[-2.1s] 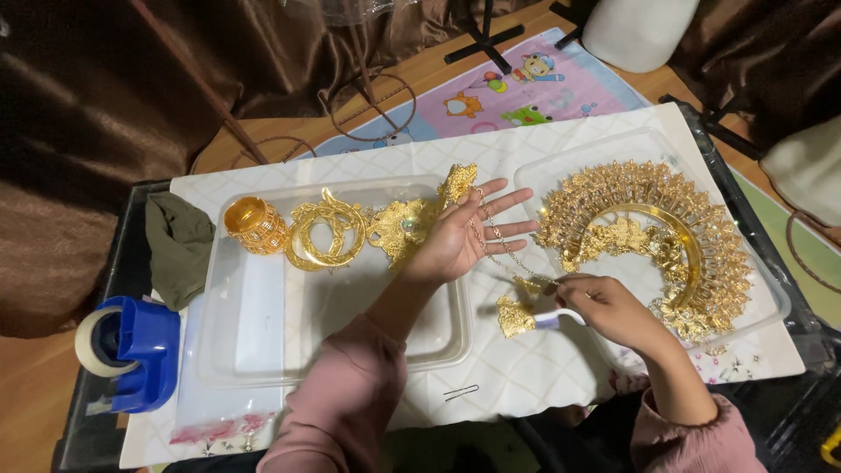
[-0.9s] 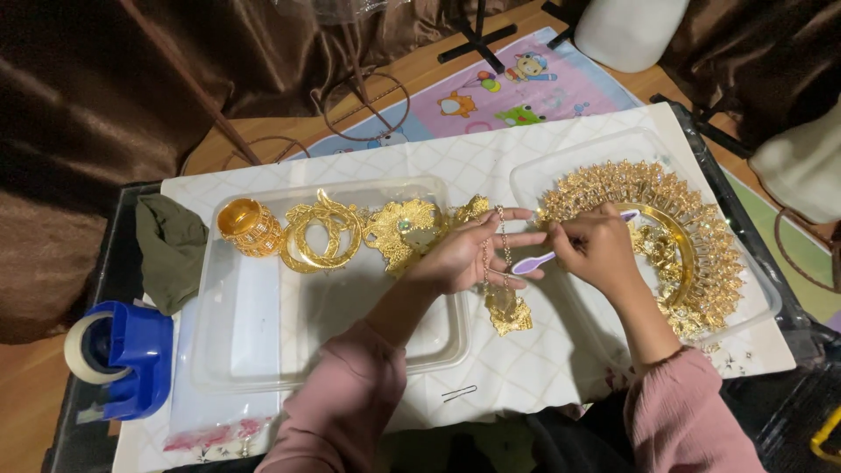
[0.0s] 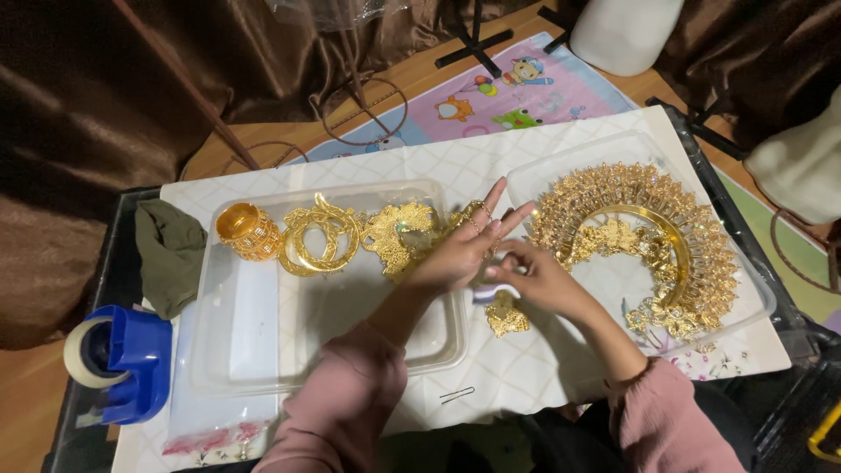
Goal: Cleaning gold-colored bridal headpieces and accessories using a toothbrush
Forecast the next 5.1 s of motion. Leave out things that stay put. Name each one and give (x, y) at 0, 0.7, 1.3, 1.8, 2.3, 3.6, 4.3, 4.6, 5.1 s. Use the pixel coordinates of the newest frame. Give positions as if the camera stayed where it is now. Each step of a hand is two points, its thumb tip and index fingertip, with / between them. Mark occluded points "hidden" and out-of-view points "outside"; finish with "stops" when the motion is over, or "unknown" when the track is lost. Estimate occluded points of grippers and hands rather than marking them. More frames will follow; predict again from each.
purple and white toothbrush: (506, 289) (530, 317) (529, 338) (532, 339) (567, 252) (577, 234) (546, 264) (503, 292) (496, 283)
gold chain necklace with filigree pendants: (489, 250) (490, 250) (490, 263) (499, 273) (501, 284) (508, 278) (501, 276) (492, 280) (481, 297)
left hand: (503, 226)/(503, 183) (455, 191)/(488, 191) (481, 202)/(500, 187) (495, 215)/(527, 211) (518, 240)/(545, 237) (506, 227)/(540, 218) (508, 214)/(533, 189) (483, 220)/(503, 202) (451, 237)/(485, 252)
right hand: (491, 271)/(495, 250) (507, 288)/(505, 305) (510, 317)/(525, 336) (524, 326)/(526, 336) (548, 236)/(568, 256) (569, 212)/(576, 240) (538, 241)/(534, 233) (500, 274)/(500, 271) (501, 263)/(487, 266)

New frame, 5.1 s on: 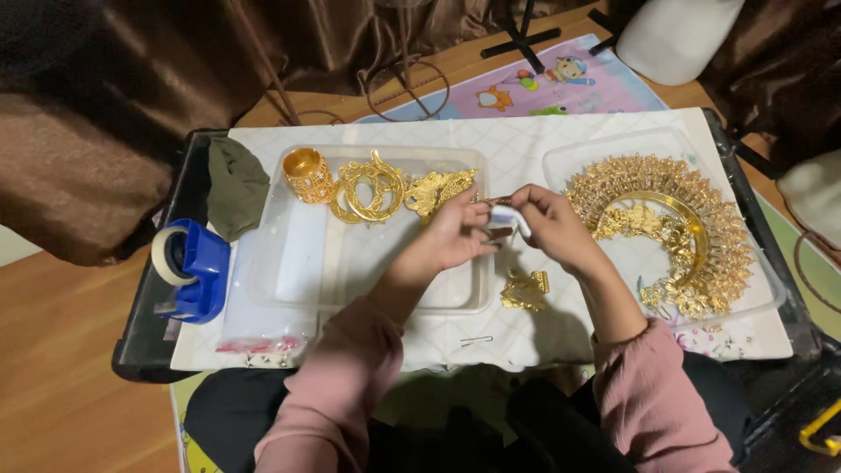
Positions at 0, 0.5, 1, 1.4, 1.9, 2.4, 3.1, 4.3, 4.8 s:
purple and white toothbrush: (515, 221) (517, 244) (515, 298) (531, 313) (515, 326) (517, 223) hidden (506, 274) (506, 274)
gold chain necklace with filigree pendants: (499, 236) (487, 205) (477, 245) (458, 262) (449, 265) (445, 268) (446, 231) (453, 225) (466, 204)
left hand: (477, 182)/(504, 202) (443, 211)/(458, 213) (444, 241)/(460, 242) (427, 237)/(442, 242) (413, 244)/(415, 252) (413, 236)/(430, 245) (450, 238)/(447, 253) (429, 229)/(424, 197) (449, 242)/(432, 194)
right hand: (521, 203)/(509, 205) (521, 199)/(512, 205) (521, 255)/(510, 263) (533, 295)/(527, 300) (510, 308)/(506, 302) (521, 234)/(517, 217) (432, 207)/(436, 214) (466, 205)/(476, 225) (465, 147)/(471, 170)

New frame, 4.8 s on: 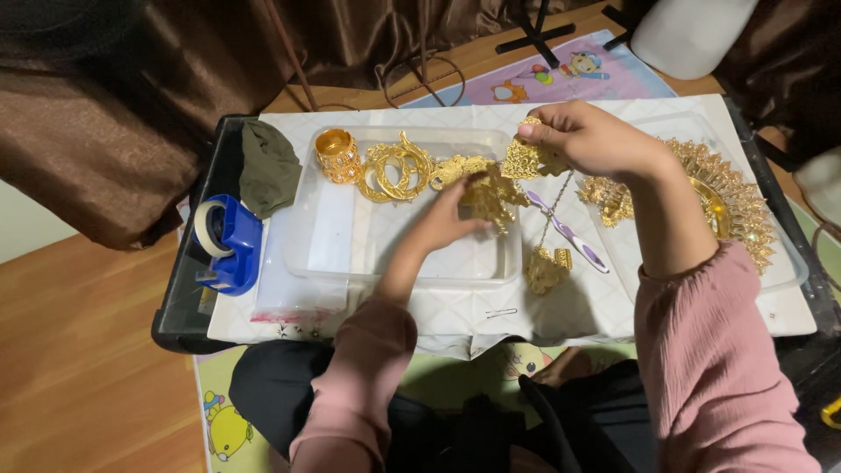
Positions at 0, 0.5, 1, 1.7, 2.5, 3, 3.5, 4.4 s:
purple and white toothbrush: (568, 233) (568, 233) (568, 233) (568, 233) (568, 233) (568, 233) (577, 231) (599, 212)
gold chain necklace with filigree pendants: (515, 184) (517, 182) (511, 180) (508, 205) (512, 242) (513, 243) (509, 238) (511, 206)
left hand: (493, 223)/(478, 177) (483, 234)/(466, 233) (475, 234)/(462, 235) (471, 246)/(465, 234) (539, 210)/(537, 229) (532, 218)/(554, 222) (502, 200)/(535, 201) (493, 171)/(531, 167)
right hand: (525, 125)/(526, 149) (528, 120)/(535, 143) (531, 116)/(556, 142) (515, 155)/(514, 170) (497, 214)/(503, 207) (513, 163)/(517, 178) (538, 159)/(514, 167) (599, 233)/(597, 221)

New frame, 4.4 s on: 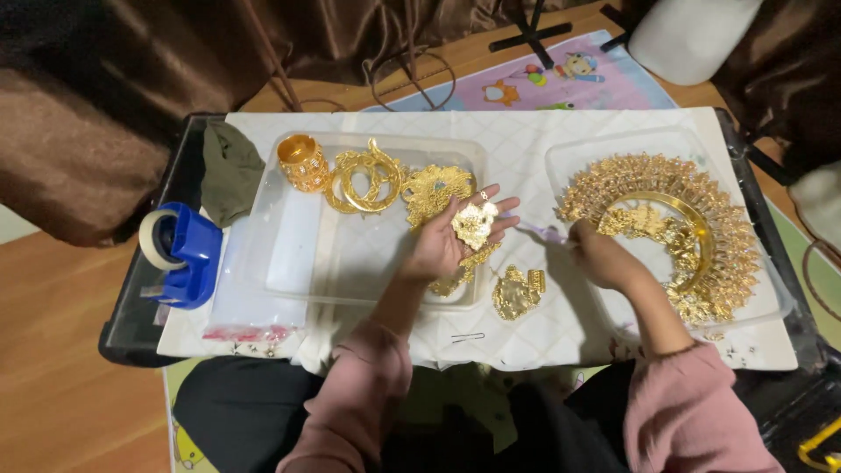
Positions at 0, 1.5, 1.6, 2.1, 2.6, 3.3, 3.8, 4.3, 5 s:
purple and white toothbrush: (565, 238) (546, 219) (535, 233) (548, 224) (547, 217) (526, 239) (558, 212) (545, 227) (539, 237)
left hand: (455, 192)/(497, 187) (451, 198)/(493, 206) (450, 197)/(495, 204) (447, 197)/(494, 204) (445, 198)/(491, 202) (452, 199)/(493, 195) (452, 201)/(497, 202) (446, 199)/(493, 197) (440, 198)/(489, 195)
right hand: (572, 253)/(572, 240) (556, 215)/(574, 237) (552, 220)/(566, 240) (563, 220)/(577, 240) (562, 215)/(572, 235) (545, 229)/(558, 240) (565, 212)/(572, 225) (555, 223)/(565, 235) (550, 227)/(567, 241)

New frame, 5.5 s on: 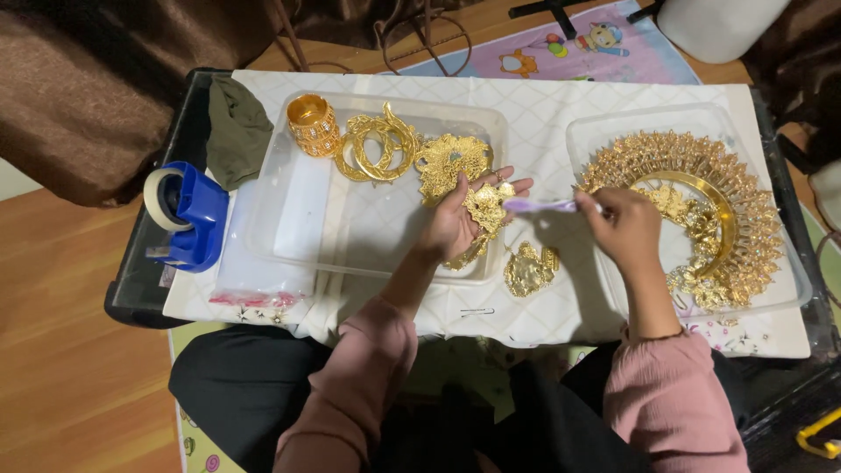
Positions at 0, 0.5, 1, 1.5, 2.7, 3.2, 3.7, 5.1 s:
purple and white toothbrush: (565, 206) (550, 224) (570, 202) (570, 198) (572, 197) (551, 199) (552, 195) (547, 192)
left hand: (462, 167)/(513, 170) (460, 166)/(514, 169) (461, 168)/(511, 169) (460, 169)/(512, 171) (461, 168)/(513, 171) (464, 170)/(515, 174) (466, 172)/(515, 174) (443, 171)/(512, 178)
right hand: (570, 202)/(584, 213) (563, 212)/(576, 216) (572, 198)/(584, 211) (576, 196)/(590, 205) (581, 196)/(593, 212) (559, 191)/(572, 204) (560, 191)/(576, 204) (551, 194)/(571, 199)

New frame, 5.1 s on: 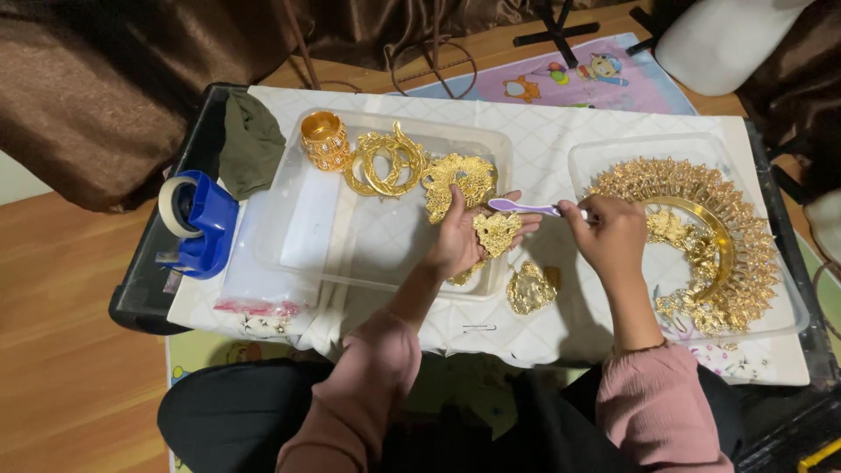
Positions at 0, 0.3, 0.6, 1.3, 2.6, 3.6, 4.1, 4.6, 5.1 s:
purple and white toothbrush: (552, 210) (566, 209) (567, 211) (574, 224) (558, 238) (567, 224) (547, 221) (537, 222) (549, 232)
left hand: (452, 186)/(518, 195) (456, 187)/(518, 197) (474, 190)/(521, 195) (492, 201)/(523, 196) (484, 199)/(518, 188) (479, 193)/(514, 183) (477, 191)/(517, 189) (464, 185)/(524, 191) (479, 193)/(513, 191)
right hand: (555, 211)/(575, 217) (568, 210)/(587, 218) (573, 212)/(591, 221) (582, 220)/(598, 231) (567, 232)/(580, 242) (575, 218)/(591, 227) (557, 215)/(571, 226) (551, 213)/(570, 222) (559, 225)/(567, 242)

